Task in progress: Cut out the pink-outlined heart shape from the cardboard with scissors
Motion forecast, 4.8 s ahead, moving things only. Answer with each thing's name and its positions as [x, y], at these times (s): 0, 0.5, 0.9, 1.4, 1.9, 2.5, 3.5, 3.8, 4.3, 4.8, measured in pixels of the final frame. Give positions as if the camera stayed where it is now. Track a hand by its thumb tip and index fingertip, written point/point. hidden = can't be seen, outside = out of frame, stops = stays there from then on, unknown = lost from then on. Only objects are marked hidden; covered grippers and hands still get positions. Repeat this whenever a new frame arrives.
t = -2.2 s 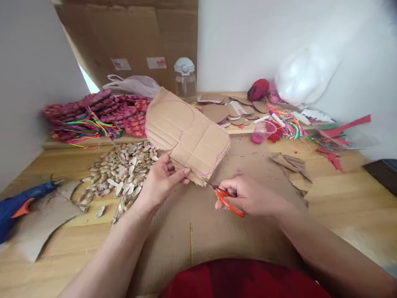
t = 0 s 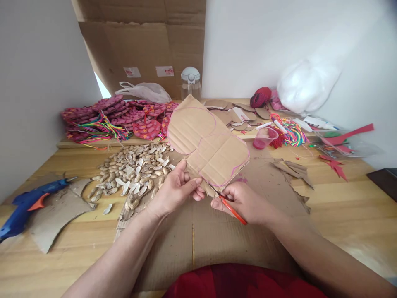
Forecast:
cardboard piece with pink outlines: [208, 144] [205, 144] [209, 148] [210, 145] [214, 142] [212, 145] [193, 139] [177, 134] [184, 144] [187, 145]
orange-handled scissors: [225, 200] [222, 198] [224, 199] [224, 201] [223, 200] [225, 200] [225, 199] [223, 196] [235, 177] [231, 187]
left hand: [207, 179]/[197, 171] [205, 179]/[198, 166] [206, 182]/[201, 169] [209, 183]/[203, 168] [210, 185]/[201, 172] [200, 174]/[198, 171] [191, 164]/[185, 167] [184, 159]/[176, 161] [198, 169]/[191, 166] [206, 173]/[201, 172]
right hand: [210, 208]/[230, 208] [211, 209]/[227, 206] [211, 208]/[226, 211] [207, 208]/[221, 207] [207, 205]/[219, 205] [210, 206]/[224, 204] [210, 212]/[226, 207] [210, 207]/[226, 204] [219, 182]/[219, 179] [217, 189]/[215, 181]

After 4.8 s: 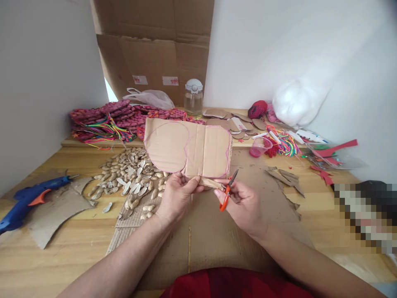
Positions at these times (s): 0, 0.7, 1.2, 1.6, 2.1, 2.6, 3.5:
cardboard piece with pink outlines: [189, 150] [178, 153] [191, 155] [191, 155] [173, 143] [192, 149] [197, 155]
orange-handled scissors: [228, 190] [221, 195] [210, 197] [212, 197] [214, 206] [220, 199] [221, 201]
left hand: [205, 176]/[200, 175] [205, 180]/[202, 176] [209, 193]/[210, 182] [203, 180]/[207, 184] [196, 173]/[196, 172] [200, 176]/[199, 174] [201, 179]/[202, 177]
right hand: [215, 192]/[213, 184] [210, 197]/[208, 195] [214, 201]/[201, 190] [212, 201]/[202, 190] [205, 212]/[216, 212] [210, 205]/[225, 208] [210, 207]/[229, 208]

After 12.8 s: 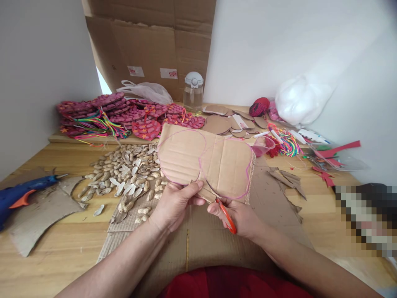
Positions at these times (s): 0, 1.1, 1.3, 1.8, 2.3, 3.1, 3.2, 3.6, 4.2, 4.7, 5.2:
cardboard piece with pink outlines: [206, 162] [202, 157] [196, 156] [196, 157] [193, 156] [206, 163] [206, 164] [206, 168] [207, 170] [215, 169] [215, 173]
orange-handled scissors: [222, 207] [243, 180] [241, 180] [245, 171] [231, 191] [234, 205] [234, 205] [231, 207] [230, 207] [235, 205] [226, 214]
left hand: [206, 182]/[205, 182] [198, 176]/[198, 175] [199, 181]/[203, 183] [201, 178]/[199, 178] [202, 178]/[198, 174] [207, 186]/[203, 185] [207, 185]/[204, 186] [213, 190]/[208, 196] [213, 197]/[209, 193] [215, 204]/[220, 194] [201, 177]/[197, 166]
right hand: [206, 207]/[212, 213] [223, 182]/[227, 189] [223, 180]/[227, 185] [233, 170]/[234, 180] [225, 182]/[221, 187] [214, 196]/[210, 196] [216, 193]/[211, 197] [215, 194]/[210, 199] [210, 194]/[204, 196] [212, 191]/[210, 187] [207, 194]/[207, 204]

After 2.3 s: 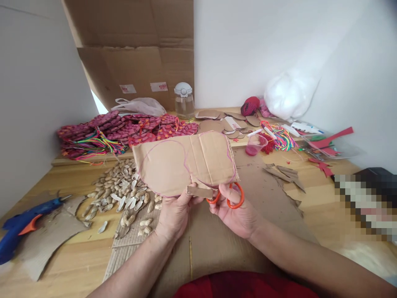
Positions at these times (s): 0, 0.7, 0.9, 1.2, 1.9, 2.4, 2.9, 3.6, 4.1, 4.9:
cardboard piece with pink outlines: [186, 163] [200, 169] [200, 169] [200, 173] [201, 175] [209, 173] [210, 177] [175, 159] [189, 168] [192, 170]
orange-handled scissors: [226, 193] [230, 207] [229, 206] [228, 209] [227, 209] [232, 206] [225, 216] [211, 213] [213, 208] [215, 207]
left hand: [197, 184]/[194, 180] [202, 191]/[199, 190] [202, 190]/[200, 191] [209, 194]/[205, 200] [210, 201]/[206, 197] [212, 207]/[216, 197] [196, 183]/[192, 172] [173, 169]/[168, 164] [184, 179]/[180, 170] [187, 178]/[182, 170]
right hand: [219, 185]/[216, 190] [209, 200]/[206, 200] [211, 197]/[207, 201] [211, 198]/[207, 204] [205, 198]/[201, 201] [208, 195]/[207, 191] [203, 199]/[206, 209] [203, 226]/[215, 220] [206, 213]/[220, 218] [204, 210]/[218, 214]

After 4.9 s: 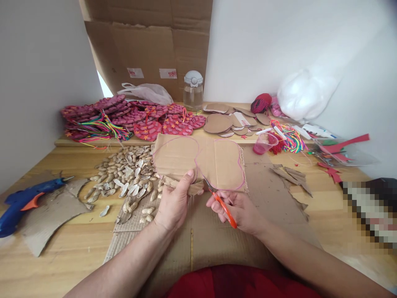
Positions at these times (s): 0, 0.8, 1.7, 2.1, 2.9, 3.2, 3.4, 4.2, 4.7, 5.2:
left hand: [195, 170]/[189, 162] [197, 171]/[189, 159] [199, 175]/[189, 160] [198, 174]/[187, 159] [195, 171]/[188, 158] [194, 171]/[187, 157] [195, 172]/[187, 158] [195, 174]/[187, 159] [196, 173]/[188, 159] [200, 177]/[191, 162]

